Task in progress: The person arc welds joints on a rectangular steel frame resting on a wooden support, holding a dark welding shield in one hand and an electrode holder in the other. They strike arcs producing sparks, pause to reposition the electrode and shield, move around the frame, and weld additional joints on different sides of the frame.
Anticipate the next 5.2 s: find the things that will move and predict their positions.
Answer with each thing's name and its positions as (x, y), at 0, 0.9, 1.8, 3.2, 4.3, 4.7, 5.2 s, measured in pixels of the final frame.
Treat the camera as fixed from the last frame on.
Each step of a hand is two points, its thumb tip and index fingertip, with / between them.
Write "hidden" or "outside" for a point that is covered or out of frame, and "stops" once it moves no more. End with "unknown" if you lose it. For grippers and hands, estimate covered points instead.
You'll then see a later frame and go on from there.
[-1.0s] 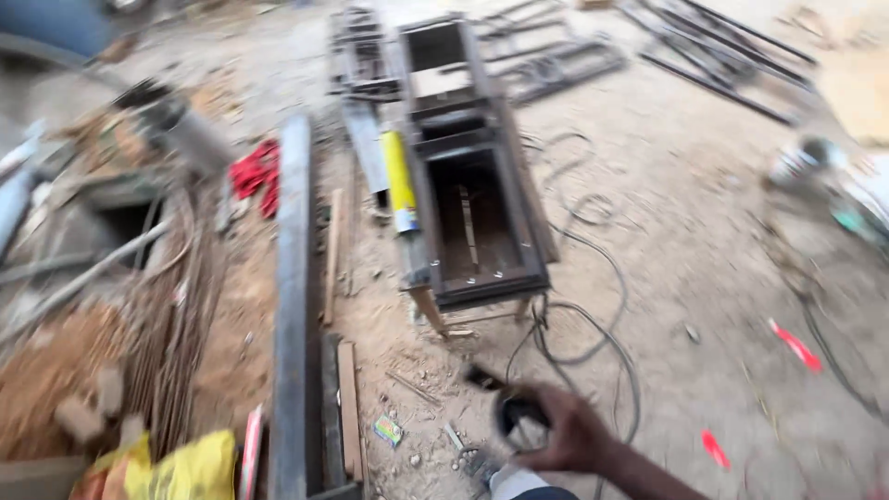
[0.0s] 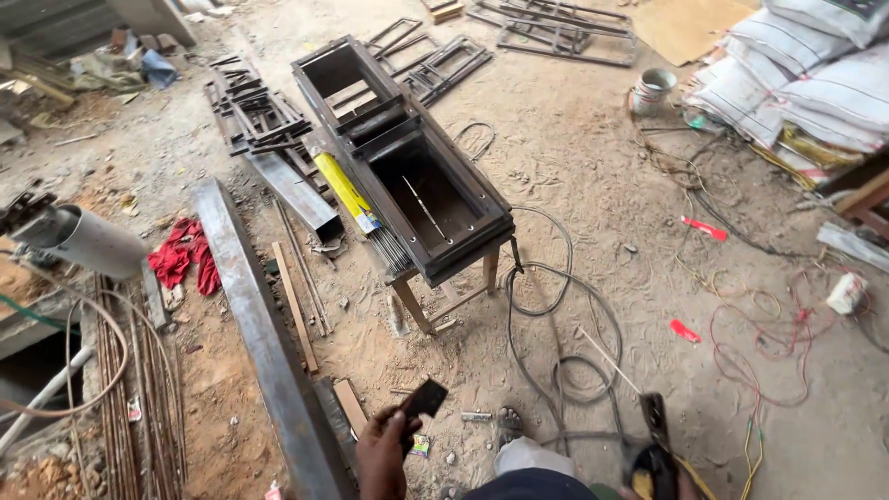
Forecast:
dark welding shield glass: (424, 400) (405, 235) (526, 234) (517, 237) stops
black electrode holder with welding rod: (658, 444) (585, 297) (579, 298) stops
left hand: (397, 415)/(395, 409) (385, 259)/(373, 251) (495, 240)/(490, 225) (486, 243)/(482, 228) (491, 250)/(485, 235) stops
right hand: (621, 481)/(642, 442) (562, 347)/(607, 288) stops

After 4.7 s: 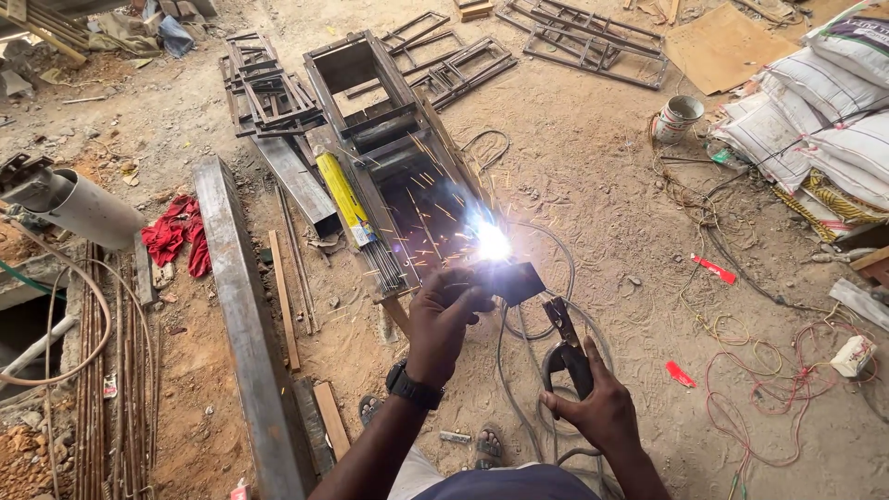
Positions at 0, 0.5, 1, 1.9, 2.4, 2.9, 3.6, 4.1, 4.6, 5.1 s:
dark welding shield glass: (511, 283) (512, 283) (512, 282) (513, 283) (513, 283) (513, 282) (428, 259) (427, 257) (429, 249) (436, 257)
black electrode holder with welding rod: (569, 349) (570, 349) (570, 348) (569, 349) (568, 348) (570, 348) (561, 406) (532, 421) (506, 431) (495, 436)
left hand: (478, 291)/(474, 275) (479, 290)/(475, 274) (480, 289)/(476, 273) (480, 289)/(476, 273) (480, 289)/(475, 274) (480, 289)/(476, 272) (398, 267)/(394, 258) (391, 268)/(389, 260) (394, 261)/(393, 248) (399, 267)/(399, 253)
right hand: (542, 400)/(593, 338) (543, 399)/(594, 338) (544, 398)/(595, 337) (543, 400)/(593, 336) (543, 398)/(593, 336) (544, 401)/(596, 340) (520, 436)/(574, 406) (489, 445)/(527, 423) (491, 435)/(490, 432) (480, 436)/(485, 429)

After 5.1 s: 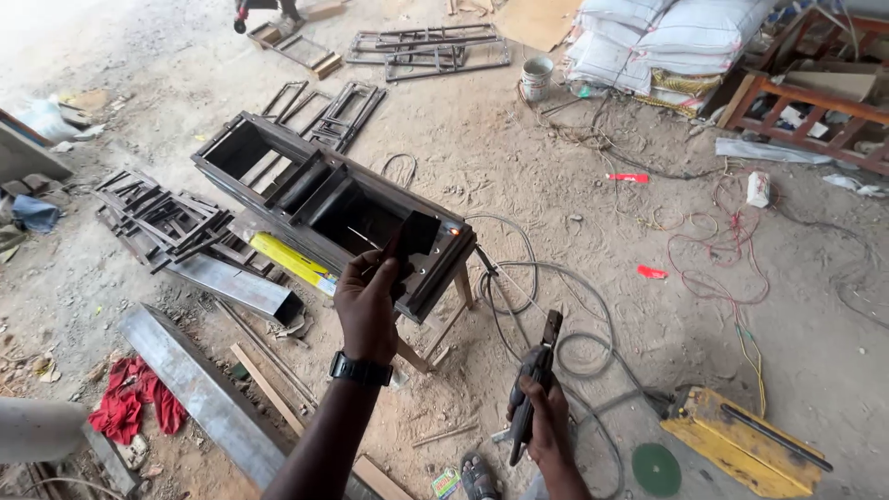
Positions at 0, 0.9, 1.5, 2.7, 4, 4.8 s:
dark welding shield glass: (414, 237) (419, 234) (433, 233) (496, 270) stops
black electrode holder with welding rod: (538, 372) (529, 346) (527, 351) stops
left hand: (389, 261)/(382, 251) (393, 257)/(385, 249) (406, 256)/(396, 244) (461, 276)/(458, 261) (455, 276)/(452, 262) (447, 273)/(444, 258)
right hand: (526, 377)/(526, 375) (515, 349)/(517, 342) (510, 356)/(511, 352) (506, 360)/(508, 349) (509, 359)/(510, 356) (505, 361)/(507, 348)

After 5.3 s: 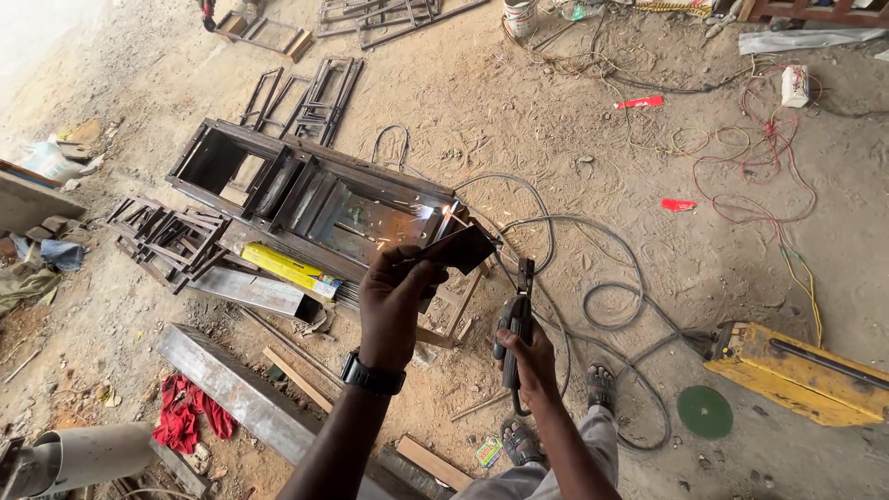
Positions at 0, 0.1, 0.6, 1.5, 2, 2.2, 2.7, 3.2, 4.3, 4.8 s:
dark welding shield glass: (463, 249) (460, 248) (465, 252) (465, 248) (407, 229) (388, 227) (469, 251) (475, 252) (471, 252) (459, 252)
left hand: (423, 263)/(419, 248) (422, 264)/(418, 248) (426, 265)/(421, 249) (427, 262)/(423, 248) (388, 256)/(379, 244) (368, 256)/(355, 249) (422, 265)/(416, 250) (438, 267)/(432, 250) (432, 266)/(427, 252) (423, 268)/(418, 256)
right hand: (501, 333)/(505, 320) (501, 333)/(506, 320) (502, 334)/(506, 318) (503, 333)/(507, 321) (504, 335)/(513, 319) (503, 334)/(510, 319) (500, 335)/(511, 317) (499, 335)/(509, 318) (503, 335)/(510, 316) (520, 329)/(519, 331)

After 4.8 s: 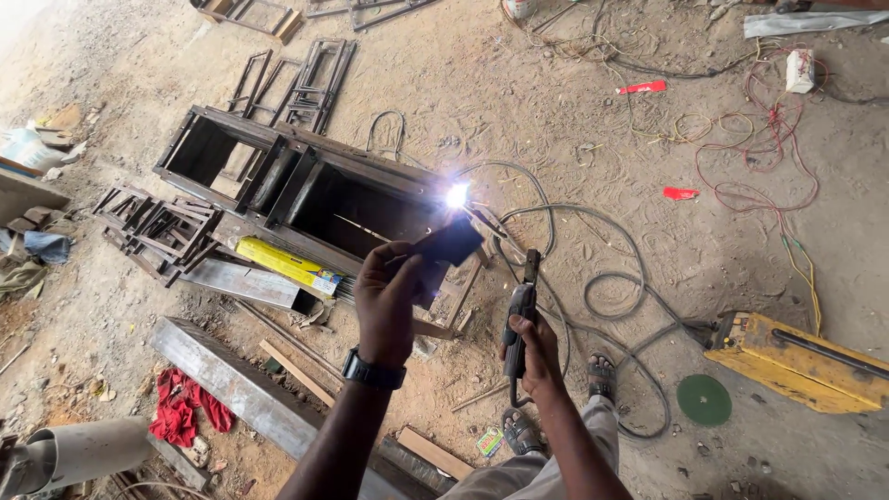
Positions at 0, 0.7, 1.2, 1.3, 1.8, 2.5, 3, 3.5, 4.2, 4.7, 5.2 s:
dark welding shield glass: (451, 243) (321, 284) (311, 299) (305, 301) (369, 302) (371, 302) (372, 302) (373, 301) (374, 303) (372, 303) (363, 302)
black electrode holder with welding rod: (522, 311) (511, 335) (473, 340) (466, 337) (456, 335) (456, 331) (455, 334) (455, 335) (456, 332) (459, 328) (461, 326)
left hand: (415, 259)/(410, 247) (303, 311)/(295, 303) (290, 330)/(286, 323) (285, 332)/(280, 326) (336, 327)/(332, 310) stops
right hand: (514, 319)/(513, 320) (495, 357)/(503, 337) (458, 398)/(476, 344) (455, 394)/(480, 330) (449, 391)/(476, 320) (451, 389)/(477, 319) (450, 391)/(475, 320) (449, 392)/(477, 318) (451, 390)/(478, 320) (454, 386)/(481, 316) (455, 383)/(479, 316)

